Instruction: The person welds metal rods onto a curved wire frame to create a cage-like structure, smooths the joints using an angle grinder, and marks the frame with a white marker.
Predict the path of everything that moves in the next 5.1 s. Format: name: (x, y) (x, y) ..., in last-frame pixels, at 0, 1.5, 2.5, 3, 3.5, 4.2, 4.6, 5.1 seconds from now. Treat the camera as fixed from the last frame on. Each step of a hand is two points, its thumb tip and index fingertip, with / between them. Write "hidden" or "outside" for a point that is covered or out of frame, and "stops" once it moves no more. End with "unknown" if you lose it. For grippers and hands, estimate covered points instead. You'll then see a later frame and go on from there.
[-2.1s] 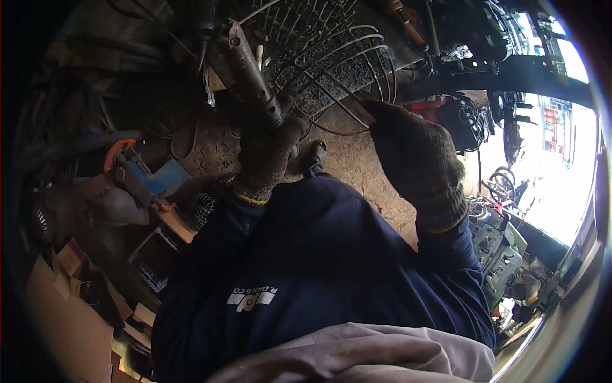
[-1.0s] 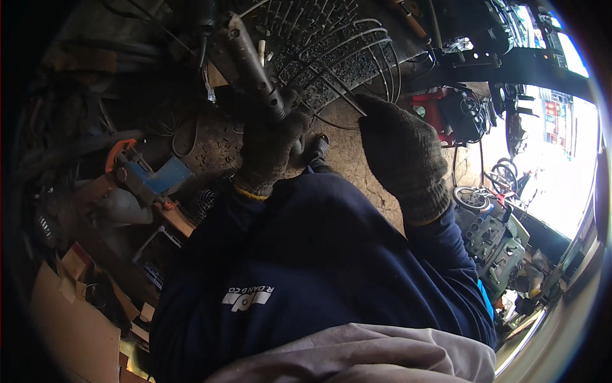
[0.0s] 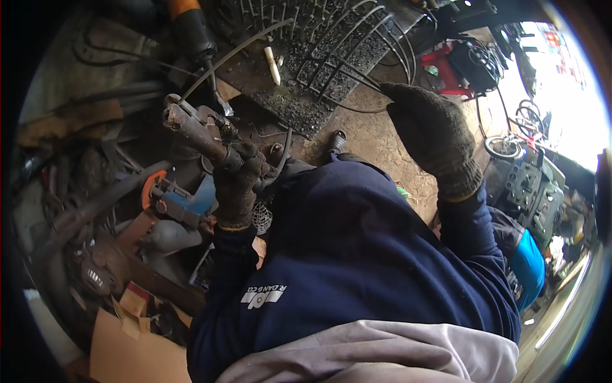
welding electrode holder: (208, 142) (285, 70) (273, 71) (269, 75) (279, 69) (223, 110) (207, 140) (225, 142)
left hand: (258, 159)/(248, 150) (325, 122)/(316, 93) (323, 122)/(313, 100) (322, 119)/(311, 100) (323, 121)/(318, 101) (279, 143)/(277, 130) (256, 160)/(247, 149) (261, 166)/(251, 153)

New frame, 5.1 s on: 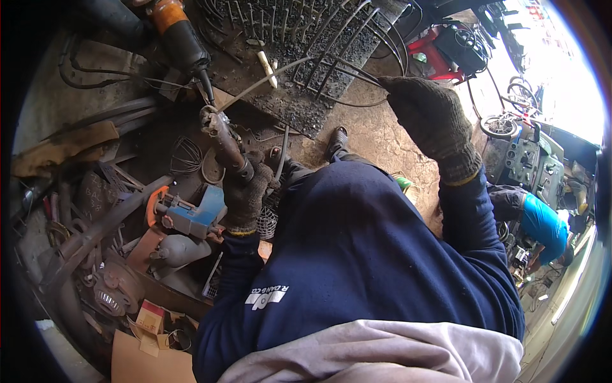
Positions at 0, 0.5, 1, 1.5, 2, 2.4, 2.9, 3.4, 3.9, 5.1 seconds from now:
welding electrode holder: (229, 148) (242, 142) (245, 139) (246, 138) (247, 136) (247, 137) (235, 140) (245, 141) (247, 139) hidden
left hand: (268, 169)/(257, 157) (275, 169)/(271, 161) (277, 167)/(272, 152) (277, 167)/(272, 153) (278, 167)/(276, 151) (277, 166)/(275, 154) (275, 163)/(271, 156) (278, 167)/(277, 168) (280, 164)/(277, 161) (278, 167)/(273, 155)
right hand: (394, 98)/(385, 80) (395, 98)/(384, 80) (394, 98)/(384, 79) (392, 98)/(386, 85) (394, 96)/(383, 78) (393, 97)/(388, 84) (392, 98)/(389, 86) (393, 97)/(386, 79) (392, 96)/(384, 78) (398, 100)/(395, 88)

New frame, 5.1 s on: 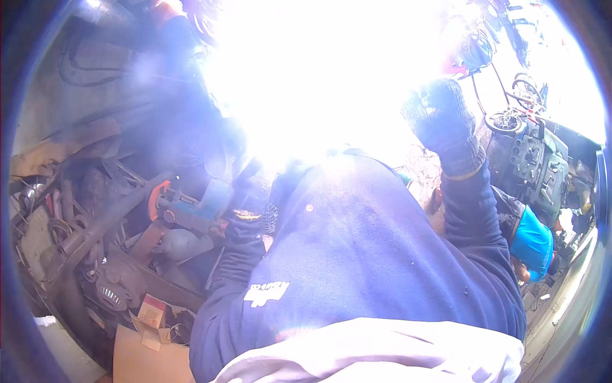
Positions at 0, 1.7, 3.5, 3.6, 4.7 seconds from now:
welding electrode holder: hidden (282, 103) (285, 97) (286, 97) (293, 90)
left hand: (277, 160)/(272, 148) (317, 135)/(318, 131) (319, 127)/(319, 124) (321, 135)/(320, 134) (317, 124)/(315, 114)
right hand: (399, 91)/(396, 79) (434, 67)/(425, 50) (435, 63)/(427, 47) (434, 61)/(426, 45) (442, 69)/(441, 47)

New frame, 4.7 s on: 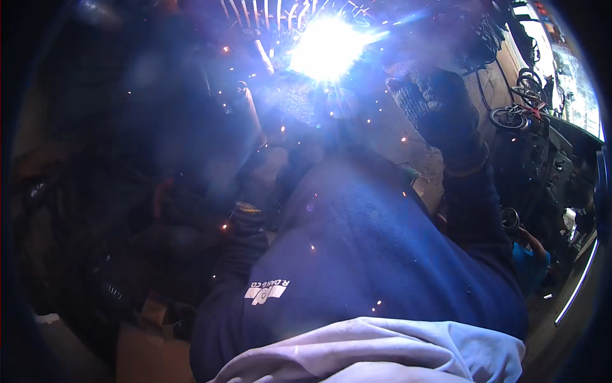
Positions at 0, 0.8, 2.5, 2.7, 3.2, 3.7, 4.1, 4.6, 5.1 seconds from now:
welding electrode holder: (251, 121) (253, 122) (226, 128) (219, 127) (216, 134) (207, 134) (190, 138) (189, 134) (186, 131)
short thin metal rod: hidden (365, 62) (351, 67) (350, 68) (350, 90) (265, 137) (267, 152) (266, 148) (267, 145)
left hand: (276, 154)/(274, 144) (282, 147)/(280, 136) (264, 153)/(261, 148) (262, 151)/(256, 142) (264, 153)/(252, 139) (268, 154)/(262, 123) (243, 147)/(234, 125) (241, 144)/(233, 120) (240, 140)/(230, 118)
right hand: (404, 90)/(401, 63) (399, 81)/(390, 62) (391, 82)/(381, 66) (381, 84)/(372, 67) (391, 113)/(382, 91) (303, 154)/(296, 133) (311, 96)/(332, 82) (297, 81)/(312, 85) (298, 78)/(312, 82)

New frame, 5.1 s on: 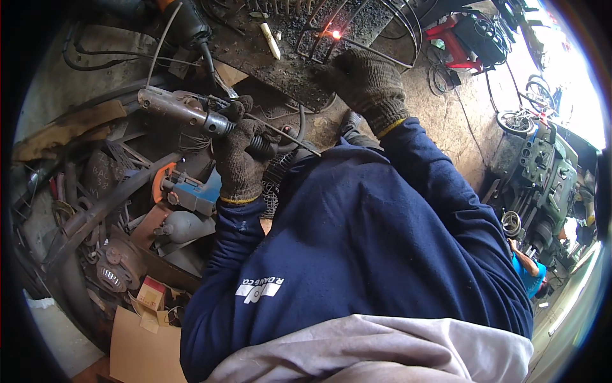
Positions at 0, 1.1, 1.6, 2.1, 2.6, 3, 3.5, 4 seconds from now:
welding electrode holder: (191, 113) (180, 139) (198, 115) (199, 146) (417, 76) (477, 31) (521, 48) (530, 23)
short thin metal rod: (274, 129) (271, 139) (299, 98) outside outside stops
left hand: (246, 124)/(238, 102) (243, 144)/(231, 119) (266, 134)/(258, 106) (256, 146)/(233, 114) (442, 106)/(404, 64) (498, 70)/(477, 50) (333, 113)/(299, 86) (334, 147)/(319, 125)
right hand: (308, 65)/(321, 70) (347, 104)/(356, 83) (346, 135)/(347, 129) (415, 12)/(414, 12) (433, 53)/(414, 39) (453, 73)/(451, 47) (496, 48)/(493, 37) (521, 24)/(516, 21)

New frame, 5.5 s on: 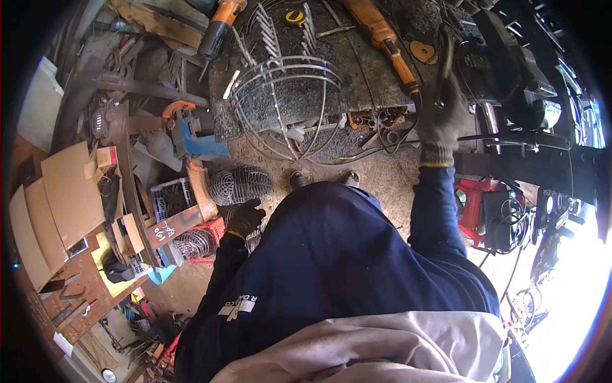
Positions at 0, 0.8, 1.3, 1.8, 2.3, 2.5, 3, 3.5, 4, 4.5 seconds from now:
orange angle grinder with red sanding disc: (371, 21) (371, 21) (351, 7) (257, 138) (239, 182) (247, 181) (254, 179) (249, 174) stops
left hand: (259, 219)/(261, 215) (283, 242)/(281, 231) (260, 208)/(257, 197) (284, 229)/(300, 182) (243, 243)/(279, 208) (242, 239)/(280, 208) (244, 236)/(279, 209) (242, 228)/(278, 204) (240, 226)/(271, 194) (236, 223)/(272, 199)
right hand: (426, 85)/(448, 73) (401, 64)/(403, 60) (388, 69)/(386, 68) (328, 232)/(360, 221) (252, 252)/(267, 237) (252, 253)/(267, 238) (248, 251)/(268, 241) (242, 246)/(263, 230) (239, 244)/(260, 233) (241, 250)/(267, 232)

